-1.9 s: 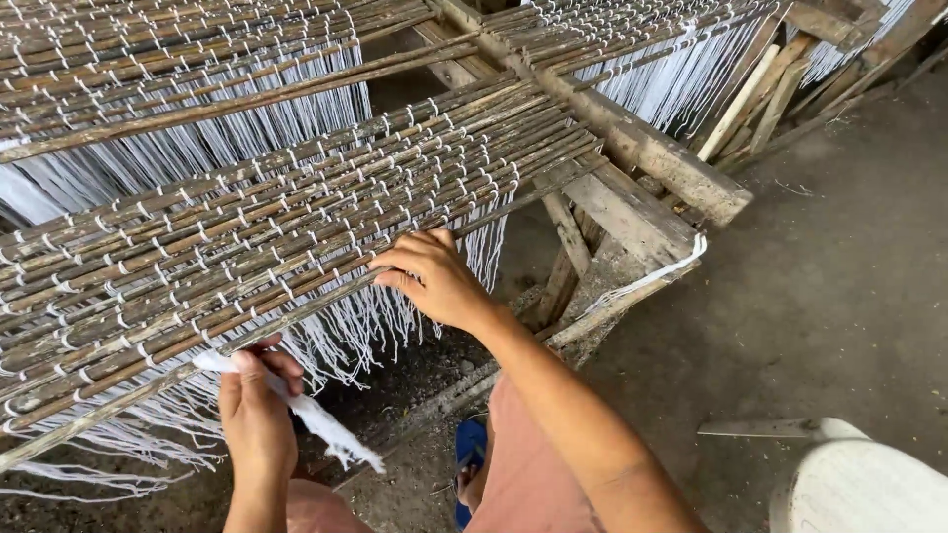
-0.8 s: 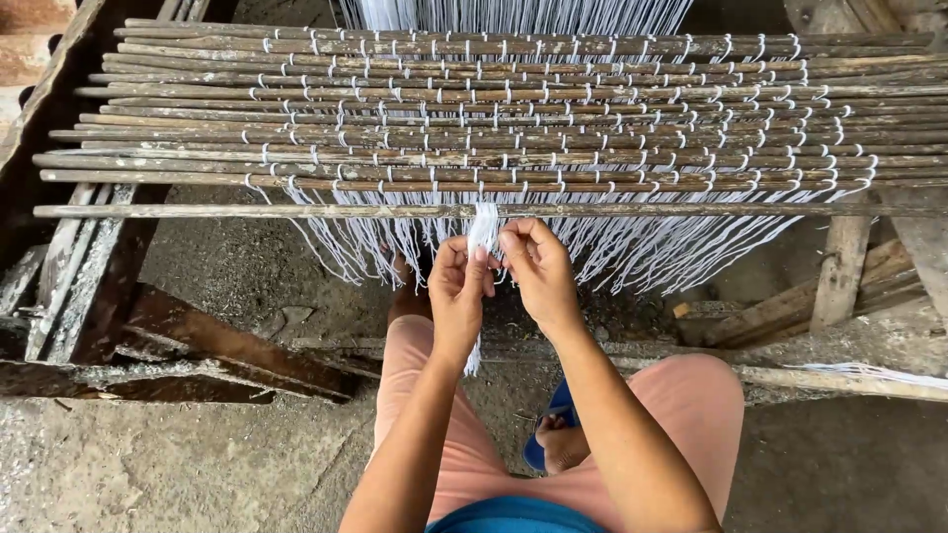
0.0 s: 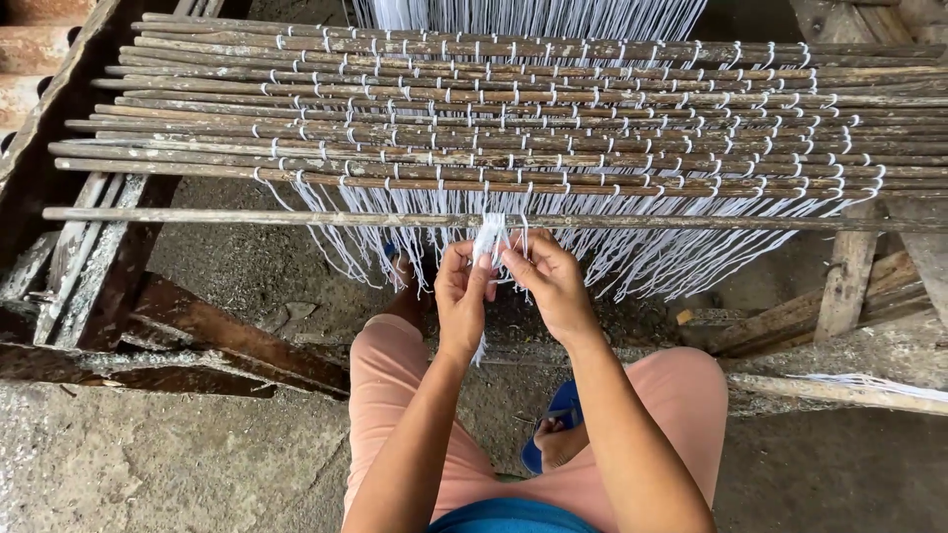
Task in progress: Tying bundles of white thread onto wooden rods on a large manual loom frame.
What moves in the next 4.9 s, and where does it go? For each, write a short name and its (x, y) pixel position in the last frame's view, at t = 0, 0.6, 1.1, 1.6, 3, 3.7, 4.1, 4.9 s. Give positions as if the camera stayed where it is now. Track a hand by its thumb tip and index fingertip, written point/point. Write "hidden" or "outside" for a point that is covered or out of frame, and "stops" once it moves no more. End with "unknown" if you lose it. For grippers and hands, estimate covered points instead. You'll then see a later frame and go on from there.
long thin wooden rod: (496, 221) (483, 238) (480, 239) (480, 239) (520, 218) (518, 224) (475, 222) (493, 229)
bundle of white threads: (487, 244) (491, 258) (490, 259) (487, 259) (442, 236) (432, 244) (463, 249) (472, 240)
left hand: (483, 256)/(487, 251) (490, 262)/(496, 267) (490, 269)/(502, 270) (485, 270)/(500, 269) (424, 212)/(423, 241) (417, 213)/(404, 254) (439, 222)/(462, 208) (472, 248)/(477, 247)
right hand: (505, 252)/(500, 250) (535, 255)/(523, 261) (499, 297)/(493, 312) (503, 281)/(509, 252) (587, 224)/(568, 231) (847, 227)/(809, 245) (602, 326)/(598, 335) (497, 242)/(496, 231)

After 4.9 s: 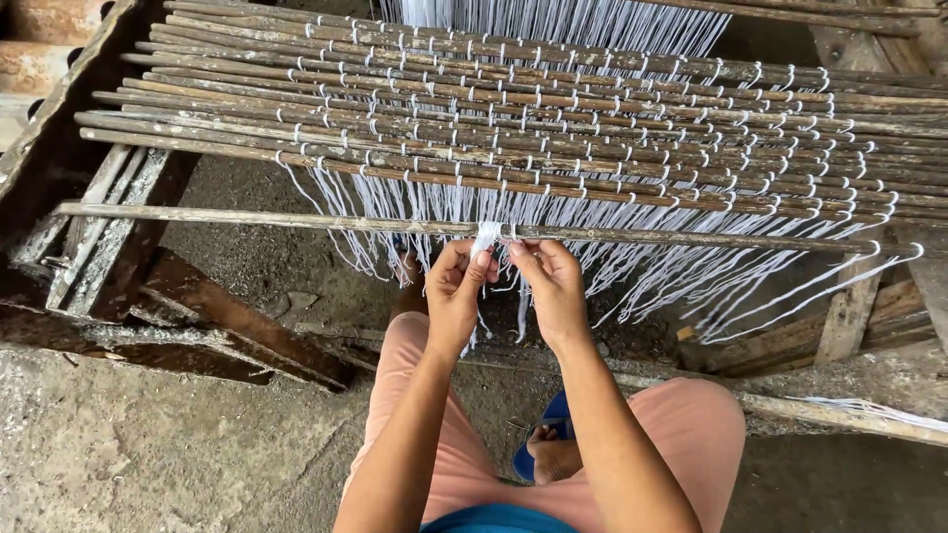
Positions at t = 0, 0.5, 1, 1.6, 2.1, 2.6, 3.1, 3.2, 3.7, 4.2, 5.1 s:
bundle of white threads: (484, 244) (483, 246) (486, 251) (482, 255) (460, 259) (462, 257) (489, 249) (491, 246) (485, 246) (485, 248) (469, 255)
left hand: (485, 252)/(489, 252) (483, 253)/(488, 252) (518, 277)/(507, 260) (522, 283)/(515, 267) (464, 269)/(490, 265) (461, 266)/(469, 269) (483, 258)/(493, 256) (485, 257)/(494, 256) (478, 258)/(485, 254) (477, 259)/(490, 259) (478, 264)/(483, 255)
right hand: (510, 248)/(509, 237) (534, 250)/(541, 237) (528, 266)/(529, 260) (523, 268)/(523, 259) (745, 257)/(719, 270) (748, 283)/(700, 291) (518, 300)/(508, 305) (523, 261)/(516, 253) (538, 243)/(530, 250) (515, 250)/(517, 244) (717, 254)/(692, 276)

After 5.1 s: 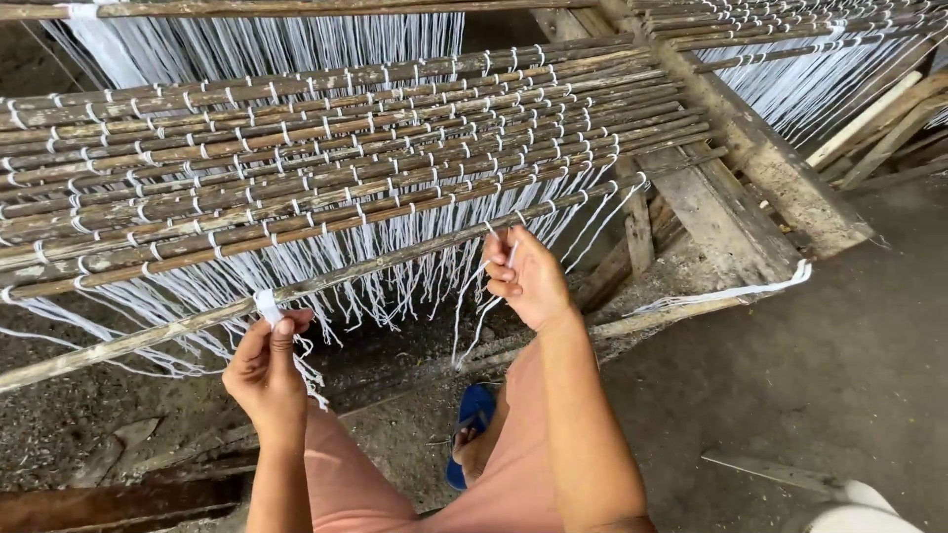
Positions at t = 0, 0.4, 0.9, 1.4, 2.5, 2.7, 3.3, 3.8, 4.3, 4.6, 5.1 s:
bundle of white threads: (274, 318) (280, 312) (295, 298) (284, 298) (279, 306) (283, 313) (271, 312) stops
left hand: (288, 324)/(291, 312) (287, 317)/(299, 315) (281, 312)/(296, 303) (264, 316)/(281, 312) (273, 317)/(294, 315) (296, 321)/(300, 326) (269, 316)/(279, 314) (272, 314)/(278, 324) (288, 318)/(293, 319) (278, 323)/(287, 344) (277, 321)/(289, 344)
right hand: (509, 226)/(497, 253) (471, 293)/(454, 312) (364, 349)/(359, 368) (337, 279)/(334, 276) (328, 308)/(322, 296) (327, 297)/(317, 288) (330, 290)/(330, 285) (412, 269)/(406, 280) (365, 313)/(337, 270) (410, 272)/(391, 287) (453, 246)/(438, 265)

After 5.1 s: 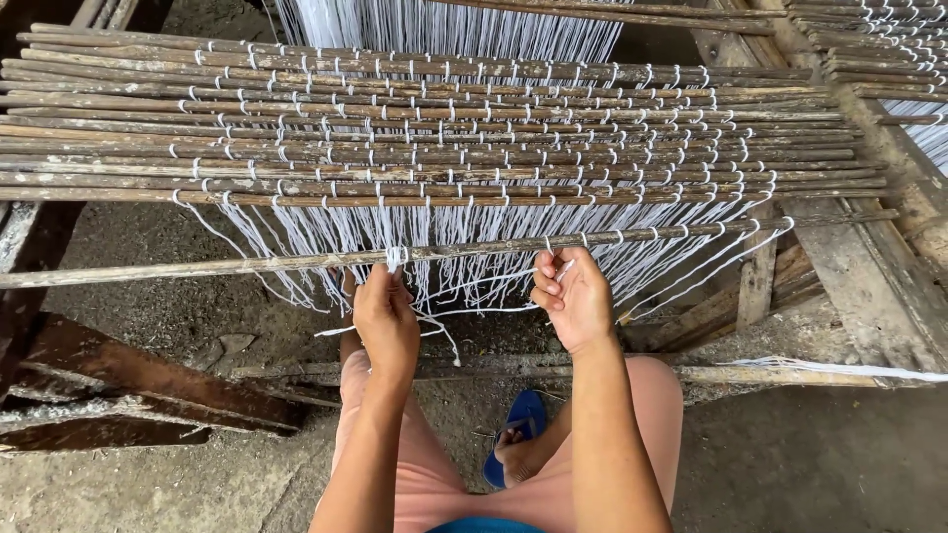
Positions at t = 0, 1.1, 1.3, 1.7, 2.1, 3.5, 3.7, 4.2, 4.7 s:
bundle of white threads: (396, 262) (397, 258) (397, 256) (392, 251) (394, 263) (391, 263) (387, 263) (375, 260) (378, 263)
left hand: (395, 273)/(399, 297) (397, 272)/(403, 291) (396, 270)/(403, 292) (390, 270)/(397, 274) (389, 279)/(398, 271) (389, 273)/(402, 273) (390, 266)/(398, 262) (386, 259)/(393, 261) (386, 266)/(389, 261)
right hand: (568, 245)/(549, 259) (508, 325)/(501, 345) (510, 323)/(508, 346) (499, 341)/(513, 346) (442, 334)/(438, 351) (395, 257)/(407, 251) (419, 251)/(419, 248) (461, 252)/(430, 265) (498, 236)/(464, 257)

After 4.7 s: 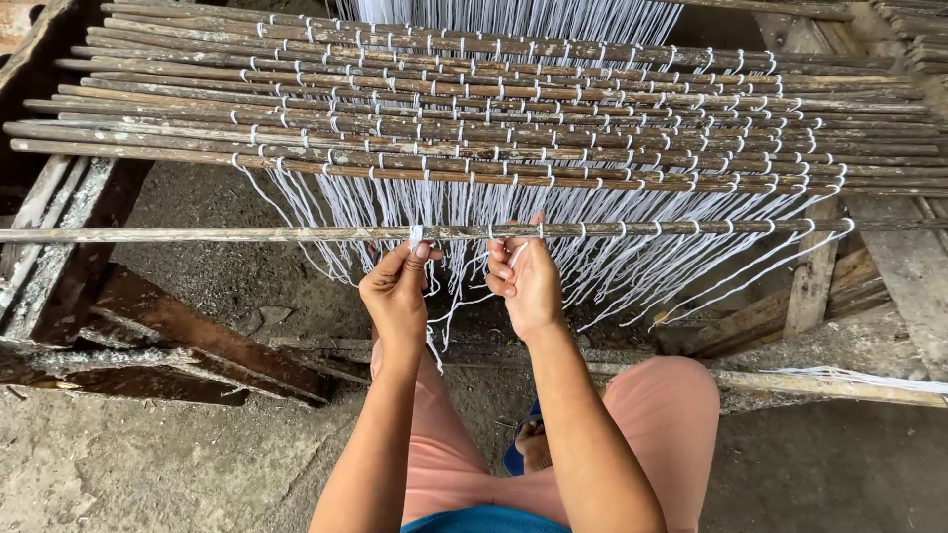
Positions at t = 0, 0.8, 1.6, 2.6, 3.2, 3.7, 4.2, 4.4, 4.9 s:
bundle of white threads: (416, 241) (416, 246) (404, 241) (346, 251) (330, 246) (336, 248) (339, 255) (340, 255) (329, 253)
left hand: (424, 245)/(427, 240) (400, 258)/(415, 255) (367, 245)/(379, 251) (340, 262)/(354, 263) (327, 250)/(337, 242) (345, 252)/(357, 246) (341, 260)/(351, 254) (341, 265)/(346, 260) (309, 269)/(327, 265)
right hand: (537, 222)/(501, 242) (438, 337)/(439, 354) (431, 243)/(429, 248) (420, 257)/(423, 257) (414, 248)/(408, 248) (438, 237)/(391, 257) (437, 339)/(438, 354) (448, 334)/(453, 352) (429, 351)/(439, 352)

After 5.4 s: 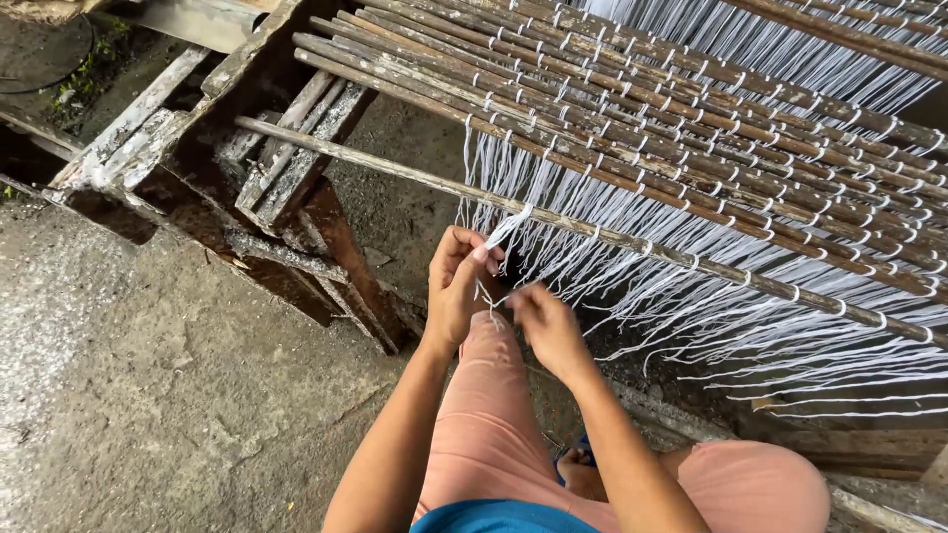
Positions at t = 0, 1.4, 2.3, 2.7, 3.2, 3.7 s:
long thin wooden rod: (595, 232) (595, 232) (595, 232) (595, 232) (602, 221) (609, 211)
bundle of white threads: (504, 232) (483, 216) (453, 199) (765, 279) stops
left hand: (483, 246)/(487, 250) (460, 227)/(463, 230) (420, 198)/(422, 195) (432, 207)/(414, 190) unknown
right hand: (518, 300)/(510, 304) (530, 346)/(524, 354) (501, 246)/(475, 256) (466, 303)/(480, 250) outside outside

